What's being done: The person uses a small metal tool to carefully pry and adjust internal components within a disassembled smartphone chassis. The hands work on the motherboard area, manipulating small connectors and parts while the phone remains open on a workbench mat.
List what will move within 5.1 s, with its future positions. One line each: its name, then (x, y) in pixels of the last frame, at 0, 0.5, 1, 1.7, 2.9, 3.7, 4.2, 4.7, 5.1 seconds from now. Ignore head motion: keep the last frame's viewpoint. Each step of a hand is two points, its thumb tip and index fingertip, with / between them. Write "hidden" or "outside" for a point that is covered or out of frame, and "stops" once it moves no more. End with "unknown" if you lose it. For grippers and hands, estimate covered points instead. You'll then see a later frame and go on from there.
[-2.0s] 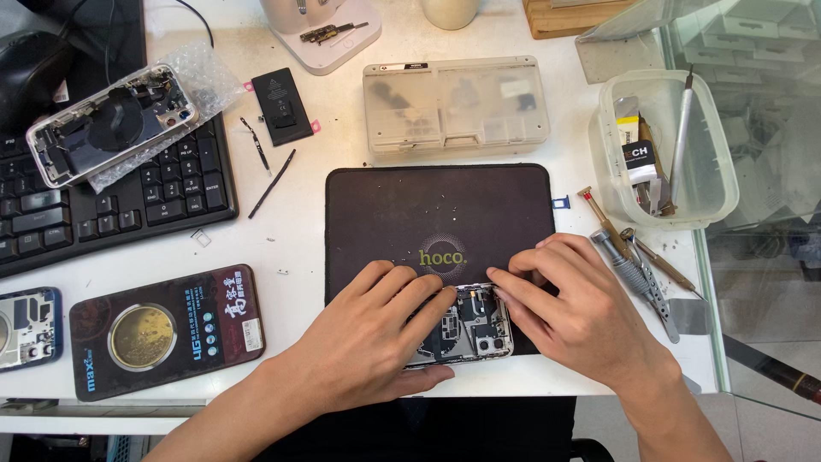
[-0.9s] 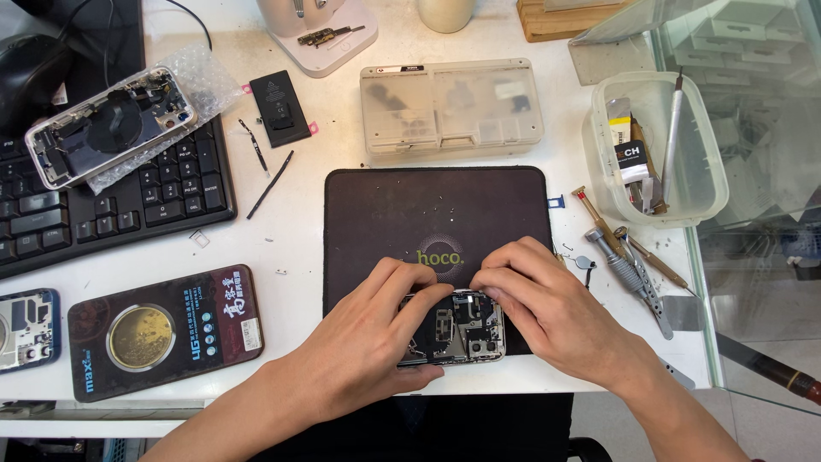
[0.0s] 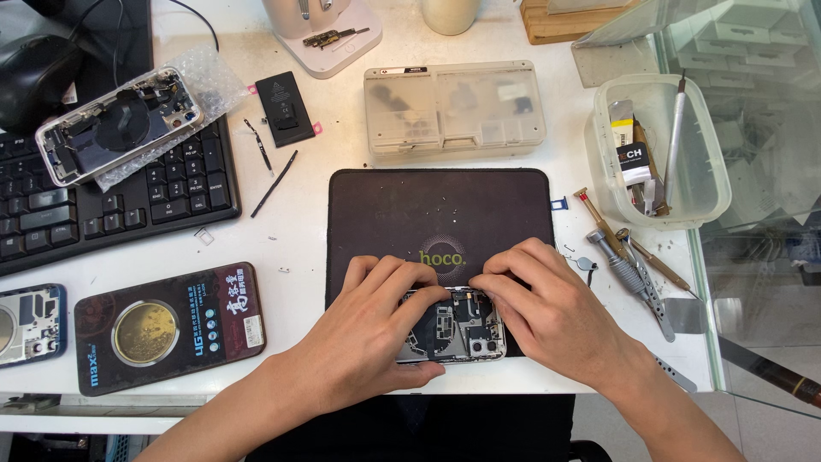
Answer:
curved metal tweezers: (681, 379) (681, 379) (681, 379) (681, 379) (654, 350) (526, 299) (516, 300) (486, 292) (487, 292)
left hand: (438, 380)/(443, 294) (437, 377)/(444, 292) (437, 377)/(453, 286) (438, 375)/(467, 291) (442, 373)/(466, 282) (438, 371)/(463, 283) stops
right hand: (491, 301)/(476, 283) (484, 318)/(471, 296) (496, 297)/(487, 276) (499, 300)/(488, 286) (644, 361)/(648, 333) (523, 321)/(505, 289) (509, 321)/(496, 299) (518, 322)/(493, 289) (517, 318)/(494, 289)

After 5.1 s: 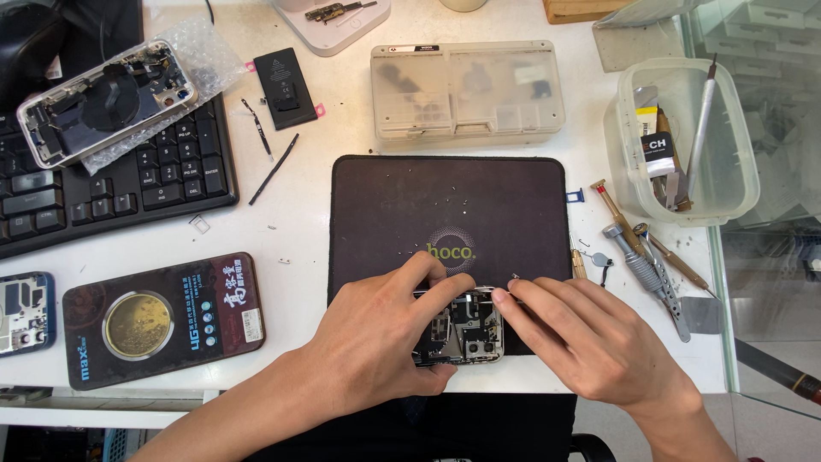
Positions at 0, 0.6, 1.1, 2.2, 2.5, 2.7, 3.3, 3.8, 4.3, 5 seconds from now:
curved metal tweezers: (496, 295) (515, 299) (515, 300) (536, 305) (532, 308) (528, 308) (538, 307) (521, 299) (509, 295) (507, 295)
left hand: (445, 376)/(464, 283) (446, 374)/(464, 281) (448, 377)/(469, 281) (446, 381)/(464, 284) (445, 378)/(463, 282) (444, 380)/(462, 282) (444, 382)/(466, 283) (442, 375)/(452, 270) (444, 374)/(441, 262) (446, 374)/(443, 264)
right hand: (526, 319)/(502, 290) (538, 322)/(518, 296) (537, 321)/(520, 299) (541, 321)/(525, 289) (527, 322)/(508, 295) (524, 324)/(505, 295) (526, 320)/(500, 285) (525, 319)/(503, 286) (513, 318)/(494, 284) (510, 317)/(490, 286)

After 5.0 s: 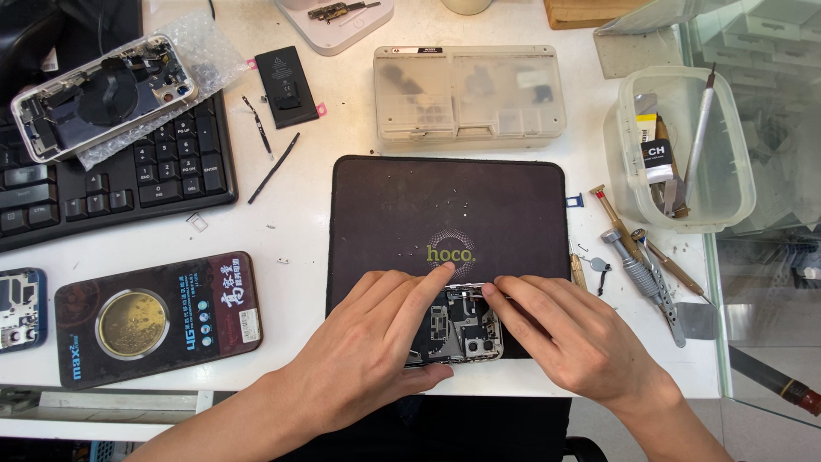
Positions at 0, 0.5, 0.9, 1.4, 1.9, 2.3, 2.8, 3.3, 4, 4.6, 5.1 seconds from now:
curved metal tweezers: (508, 298) (507, 298) (507, 295) (480, 293) (510, 301) (504, 303) (506, 302) (506, 302) (471, 295) stops
left hand: (445, 377)/(445, 266) (444, 376)/(442, 280) (450, 376)/(438, 300) (443, 378)/(436, 293) (443, 375)/(437, 298) (441, 375)/(437, 298) (442, 379)/(436, 296) (446, 381)/(439, 292) (446, 382)/(432, 273) (445, 383)/(435, 296) (445, 379)/(432, 297)
right hand: (511, 320)/(491, 288) (510, 320)/(490, 288) (512, 317)/(489, 285) (507, 328)/(485, 292) (509, 321)/(491, 294) (483, 308)/(467, 282) (477, 301)/(465, 280) (474, 301)/(469, 285) (494, 320)/(475, 288) (509, 328)/(474, 287) (518, 332)/(477, 286)

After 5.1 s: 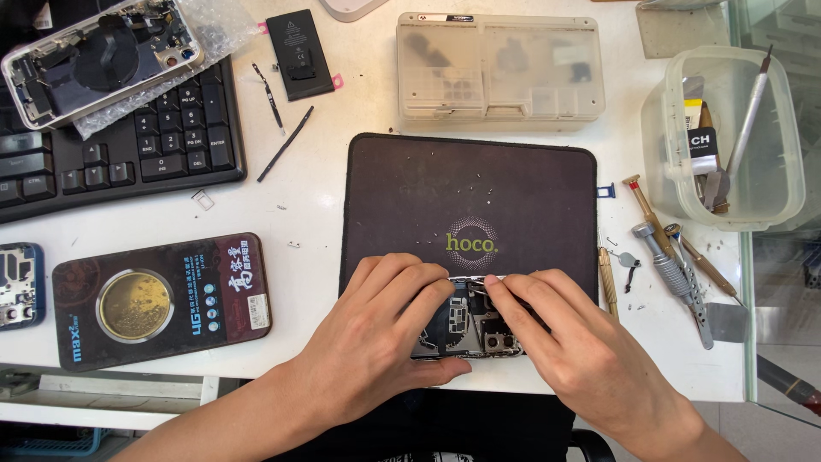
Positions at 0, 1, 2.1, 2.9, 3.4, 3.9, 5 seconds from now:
curved metal tweezers: (490, 286) (513, 299) (529, 296) (524, 296) (526, 293) (528, 286) (550, 312)
right hand: (537, 328)/(498, 278) (527, 326)/(497, 285) (503, 295)/(499, 280) (501, 297)/(497, 280) (502, 291)/(494, 278) (520, 296)/(511, 263) (536, 329)/(527, 292)

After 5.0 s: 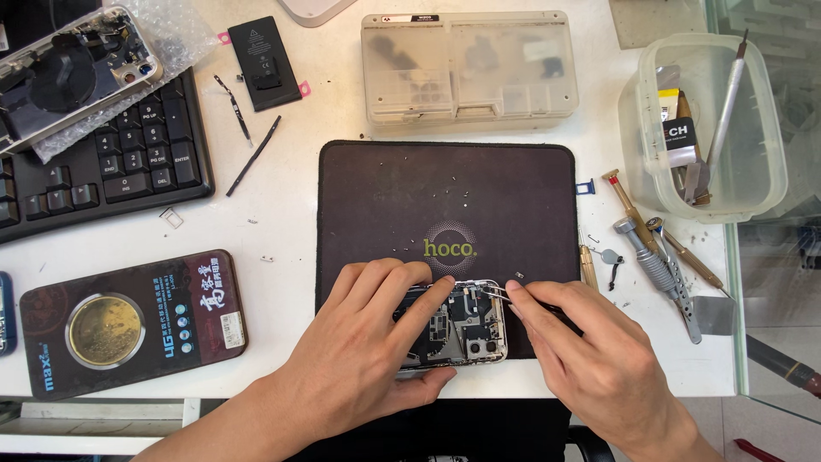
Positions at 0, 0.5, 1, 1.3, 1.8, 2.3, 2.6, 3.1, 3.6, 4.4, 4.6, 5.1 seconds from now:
curved metal tweezers: (536, 305) (537, 305) (540, 298) (545, 299) (534, 300) (528, 298) (527, 297) (533, 287) (531, 284) (539, 297) (543, 291) (544, 290)
right hand: (523, 323)/(512, 286) (527, 325)/(505, 286) (523, 321)/(505, 278) (534, 312)/(510, 278) (528, 308)/(499, 279) (534, 314)/(503, 278) (528, 308)/(500, 277) (528, 304)/(497, 272) (520, 306)/(494, 268) (533, 309)/(514, 274) (533, 310)/(509, 273) (527, 308)/(505, 275)

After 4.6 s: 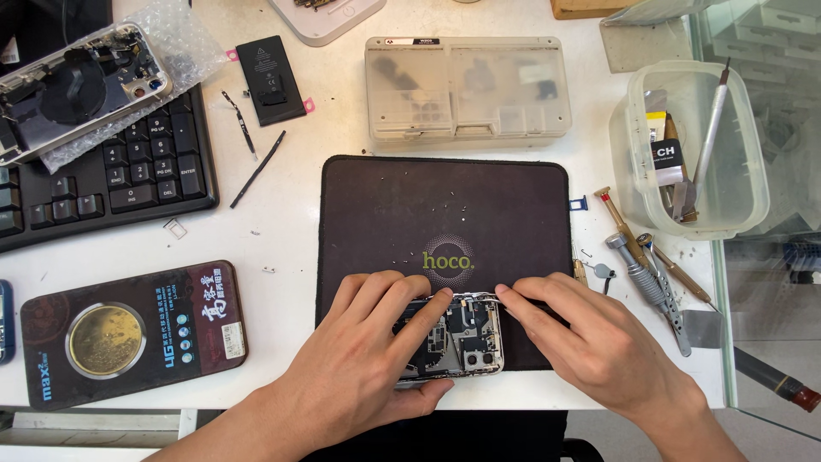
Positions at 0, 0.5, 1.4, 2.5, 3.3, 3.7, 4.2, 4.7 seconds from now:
left hand: (447, 392)/(442, 299) (439, 392)/(441, 295) (450, 401)/(453, 278) (452, 400)/(450, 290) (454, 397)/(456, 293) stops

